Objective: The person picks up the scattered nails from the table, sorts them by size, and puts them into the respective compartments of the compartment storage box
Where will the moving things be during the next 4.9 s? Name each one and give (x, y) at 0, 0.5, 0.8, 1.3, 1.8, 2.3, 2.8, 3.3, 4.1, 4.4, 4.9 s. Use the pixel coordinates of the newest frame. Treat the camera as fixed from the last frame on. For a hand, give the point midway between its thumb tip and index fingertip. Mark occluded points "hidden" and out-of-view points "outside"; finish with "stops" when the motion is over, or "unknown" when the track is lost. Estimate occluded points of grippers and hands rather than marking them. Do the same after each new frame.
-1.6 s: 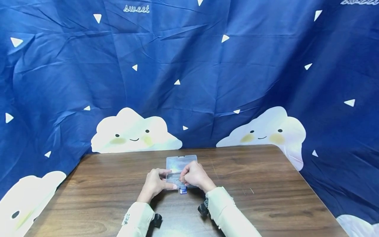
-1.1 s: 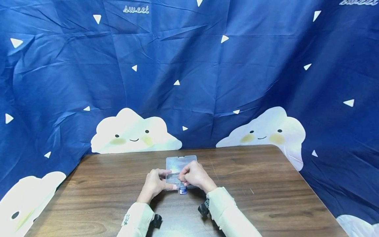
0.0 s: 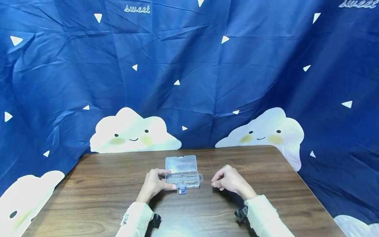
small silver nail: hidden hidden hidden hidden hidden (239, 185) (231, 181) (218, 180) (196, 178) (189, 178) (180, 179)
right hand: (216, 183) (234, 186) (242, 190) (247, 193) (251, 192) (244, 186) (236, 181) (223, 179) (202, 179) (194, 179) (185, 179)

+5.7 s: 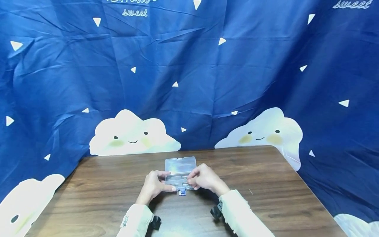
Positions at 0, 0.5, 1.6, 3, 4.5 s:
small silver nail: (250, 192) hidden hidden hidden (214, 174)
right hand: (193, 181) (212, 182) (243, 184) (258, 190) (220, 174)

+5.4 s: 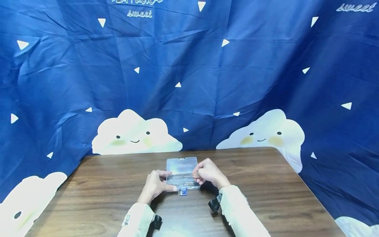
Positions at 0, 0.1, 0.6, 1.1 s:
small silver nail: (191, 175) (189, 176) (179, 179) hidden
right hand: (198, 176) (196, 177) (187, 180) (183, 182)

